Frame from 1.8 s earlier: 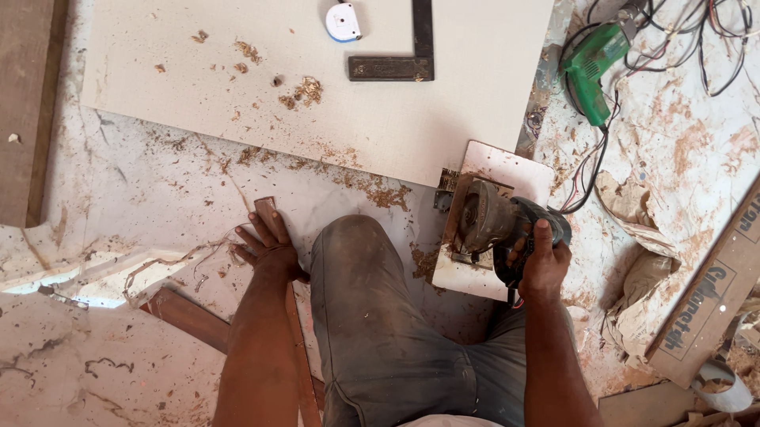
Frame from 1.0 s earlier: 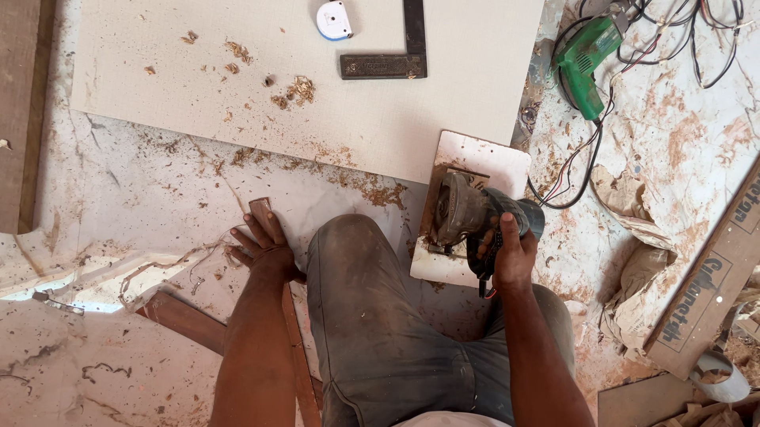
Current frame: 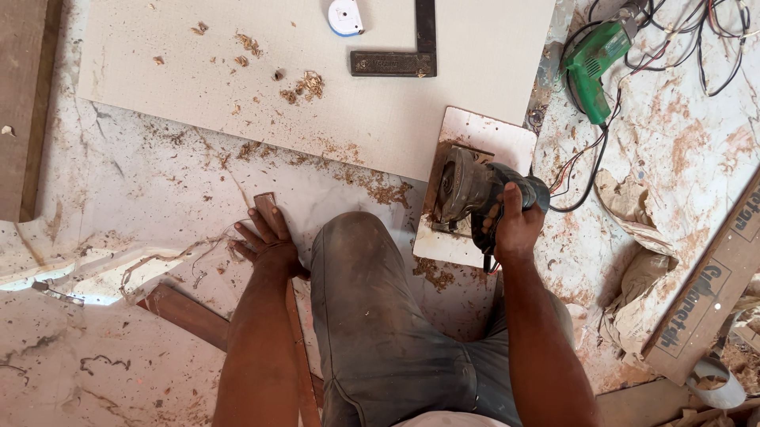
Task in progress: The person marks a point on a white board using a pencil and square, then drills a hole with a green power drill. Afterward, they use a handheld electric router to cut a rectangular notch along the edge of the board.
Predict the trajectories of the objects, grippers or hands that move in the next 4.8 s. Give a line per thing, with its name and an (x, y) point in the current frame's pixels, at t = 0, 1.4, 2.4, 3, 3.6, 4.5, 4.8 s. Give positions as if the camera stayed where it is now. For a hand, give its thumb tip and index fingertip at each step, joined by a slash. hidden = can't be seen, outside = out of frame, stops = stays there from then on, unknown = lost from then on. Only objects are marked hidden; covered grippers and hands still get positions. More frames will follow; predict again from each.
handheld circular saw with board base plate: (477, 191) (526, 218) (462, 169) (462, 149) (464, 143) stops
left hand: (311, 277)/(272, 210) (301, 144)/(278, 116) outside outside outside outside outside
right hand: (513, 185)/(508, 190) (623, 217)/(577, 217) (513, 218)/(491, 199) (488, 168)/(480, 172) (484, 161)/(480, 166) (481, 155)/(478, 155) (478, 156)/(476, 156)

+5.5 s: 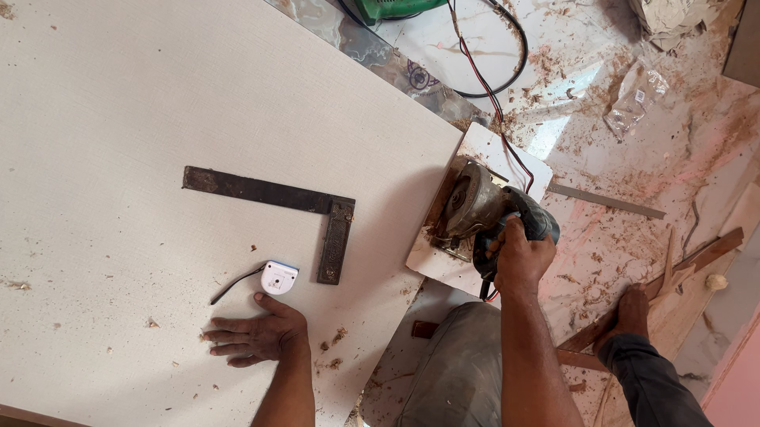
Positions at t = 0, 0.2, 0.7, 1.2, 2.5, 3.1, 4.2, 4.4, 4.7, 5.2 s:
handheld circular saw with board base plate: (481, 209) (482, 209) (481, 207) (485, 216) (551, 231) (500, 214) (500, 215) (500, 216) (499, 208) (497, 204)
left hand: (256, 292)/(210, 322) (257, 291)/(211, 321) (257, 289)/(210, 319) (260, 289)/(211, 318) (263, 282)/(215, 308) (262, 276)/(217, 303) (268, 280)/(223, 308) stops
right hand: (513, 217)/(510, 213) (514, 218)/(512, 213) (512, 219)/(510, 222) (513, 227)/(514, 230) (607, 246)/(606, 245) (542, 218)/(541, 214) (536, 225)/(535, 216) (536, 226)/(535, 216) (539, 220)/(541, 209) (539, 214)/(533, 211)

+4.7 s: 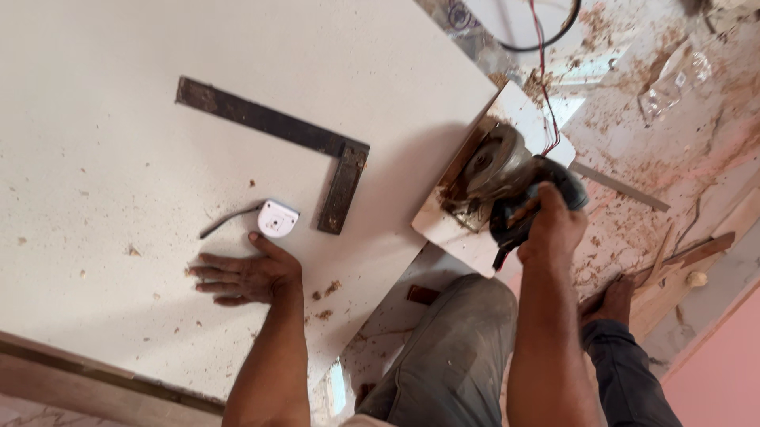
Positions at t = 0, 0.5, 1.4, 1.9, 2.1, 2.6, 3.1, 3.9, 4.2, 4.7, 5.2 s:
handheld circular saw with board base plate: (501, 173) (500, 169) (494, 171) (492, 172) (492, 171) (491, 173) (492, 174) (574, 199) (584, 198) (673, 112) (698, 48)
right hand: (542, 188)/(544, 178) (543, 181)/(536, 179) (534, 183)/(529, 174) (532, 184)/(528, 176) (532, 185)/(530, 171) (530, 190)/(529, 178) (531, 192)/(528, 182) (640, 215)/(633, 216) (667, 214)/(650, 210) outside/(739, 151) outside/(743, 98)

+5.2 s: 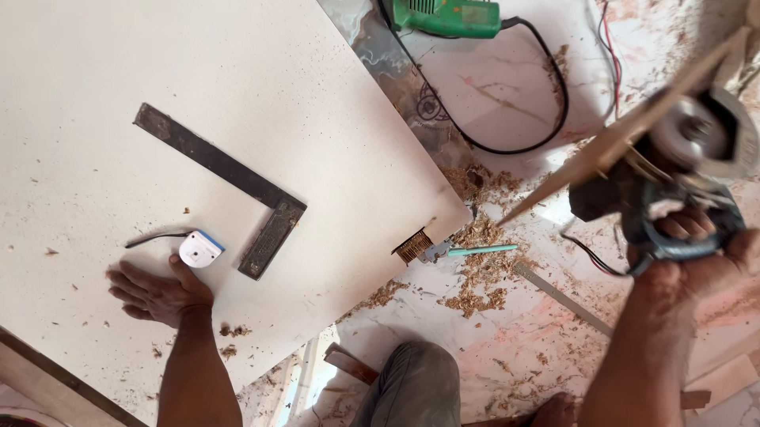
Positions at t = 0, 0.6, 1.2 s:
handheld circular saw with board base plate: (663, 160) (663, 229) (644, 219)
left hand: (171, 249)/(115, 264) (174, 255)/(119, 266) (193, 266)/(133, 252)
right hand: (759, 234)/(708, 222) (646, 267)/(617, 258) (564, 319)/(541, 309)

